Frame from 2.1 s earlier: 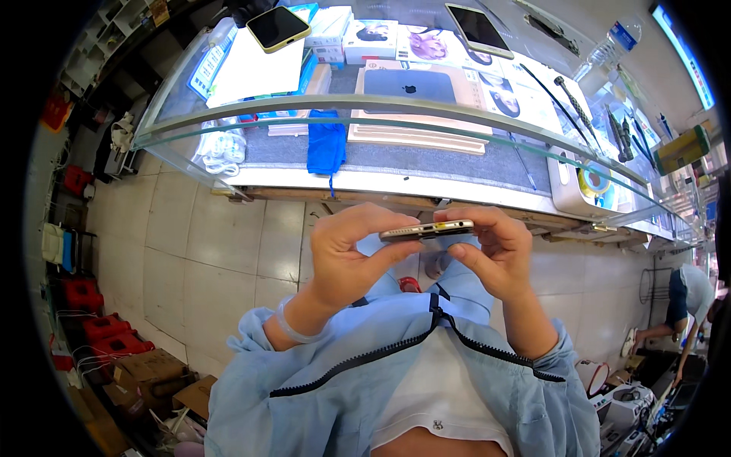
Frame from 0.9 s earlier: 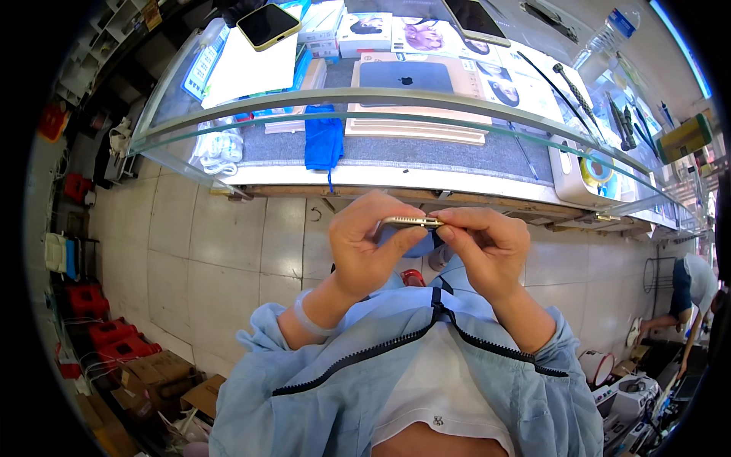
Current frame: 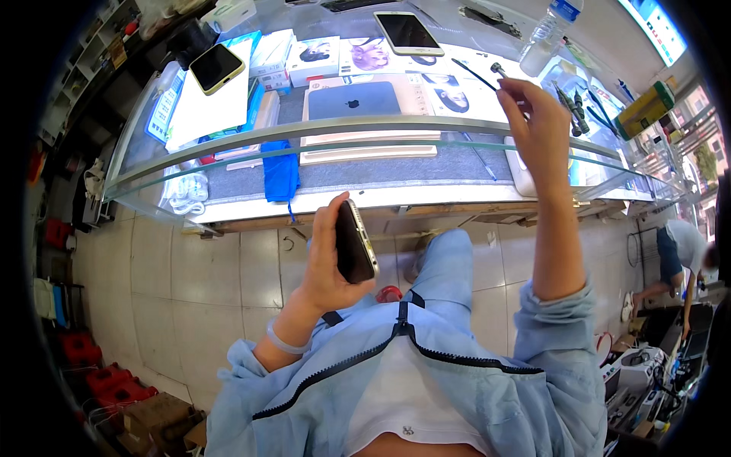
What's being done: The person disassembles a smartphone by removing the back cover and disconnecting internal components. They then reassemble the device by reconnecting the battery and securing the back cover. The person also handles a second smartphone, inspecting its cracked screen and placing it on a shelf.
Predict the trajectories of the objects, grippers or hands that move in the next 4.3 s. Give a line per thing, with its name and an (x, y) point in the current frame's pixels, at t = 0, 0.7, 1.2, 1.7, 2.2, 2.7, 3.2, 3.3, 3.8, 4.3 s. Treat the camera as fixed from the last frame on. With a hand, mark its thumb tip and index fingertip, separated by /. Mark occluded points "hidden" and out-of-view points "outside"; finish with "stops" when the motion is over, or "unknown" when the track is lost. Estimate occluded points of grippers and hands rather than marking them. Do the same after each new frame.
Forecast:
gold smartphone with black screen: (354, 242) (352, 272) (353, 277) (354, 281) (357, 283) (354, 277) (360, 280) (361, 280) (355, 274) (341, 248)
thin metal pry tool: (493, 88) (477, 206) (452, 274) (459, 299) (470, 283) (466, 265) (481, 285) (481, 287) (477, 290) (447, 281)
left hand: (371, 270)/(341, 195) (388, 314)/(358, 213) (388, 313)/(359, 216) (387, 316)/(365, 221) (386, 318)/(372, 224) (388, 315)/(376, 223) (386, 313)/(377, 223) (386, 314)/(377, 225) (384, 309)/(372, 220) (375, 250)/(338, 198)
right hand: (499, 98)/(501, 88) (546, 130)/(486, 168) (444, 275)/(469, 246) (432, 292)/(468, 278) (433, 286)/(467, 272) (424, 272)/(457, 257) (438, 287)/(468, 283) (439, 289)/(465, 285) (428, 285)/(449, 283) (386, 261)/(383, 248)

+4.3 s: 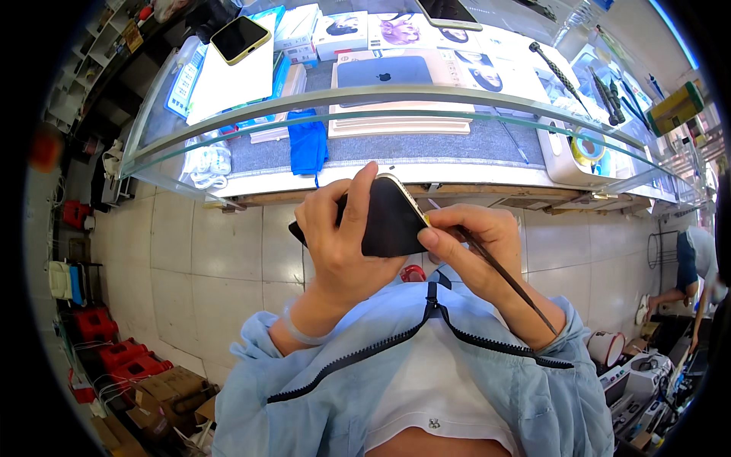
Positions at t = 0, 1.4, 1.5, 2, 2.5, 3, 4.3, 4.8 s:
gold smartphone with black screen: (375, 222) (383, 239) (379, 248) (381, 260) (381, 258) (401, 269) (395, 266) (345, 240)
thin metal pry tool: (492, 263) (533, 272) (548, 266) (545, 267) (551, 237) (568, 226) (491, 267) (548, 192)
left hand: (409, 226)/(375, 168) (418, 297)/(401, 205) (413, 308)/(403, 212) (408, 318)/(413, 222) (402, 313)/(419, 230) (408, 320)/(440, 242) (396, 311)/(418, 239) (364, 273)/(370, 205)
right hand: (423, 237)/(420, 224) (494, 269)/(509, 255) (497, 272)/(510, 263) (474, 274)/(500, 264) (461, 262)/(492, 251) (514, 246)/(536, 230) (446, 266)/(444, 245) (532, 138)/(538, 116)

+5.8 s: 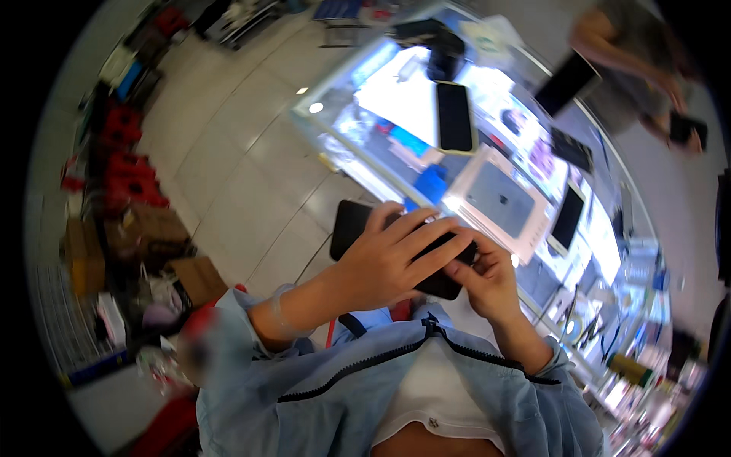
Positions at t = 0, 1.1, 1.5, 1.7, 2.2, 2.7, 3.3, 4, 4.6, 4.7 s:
gold smartphone with black screen: (400, 248) (110, 130) (105, 88) (118, 60) outside outside outside outside outside outside
left hand: (428, 289)/(460, 239) (111, 140)/(113, 135) (106, 98)/(109, 95) (117, 68)/(120, 64) (174, 1)/outside outside outside outside outside outside
right hand: (447, 267)/(447, 230) (136, 129)/(138, 128) (123, 83)/(123, 88) (133, 57)/(134, 61) outside outside outside outside outside outside

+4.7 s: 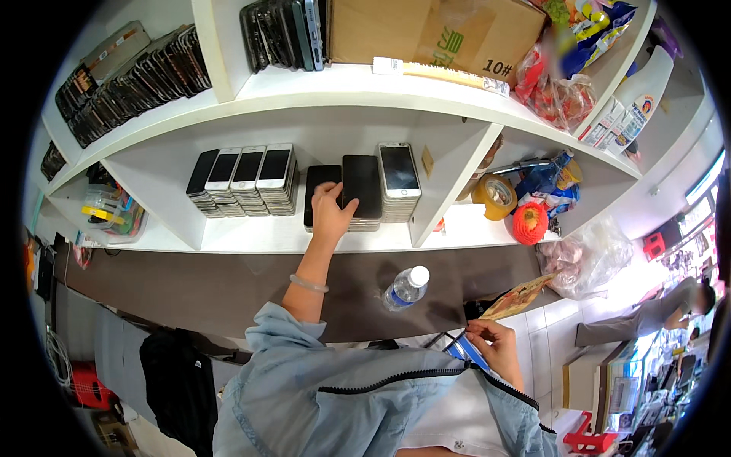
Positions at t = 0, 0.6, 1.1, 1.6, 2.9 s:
gold smartphone with black screen: (361, 185) (365, 183) (362, 176) (407, 217) hidden
left hand: (352, 200)/(337, 181) (356, 214)/(354, 195) (353, 225)/(353, 209) (420, 286)/(466, 285) outside
right hand: (468, 337)/(470, 324) (372, 231)/(371, 213) (356, 224)/(357, 211) (379, 376)/(394, 316) outside

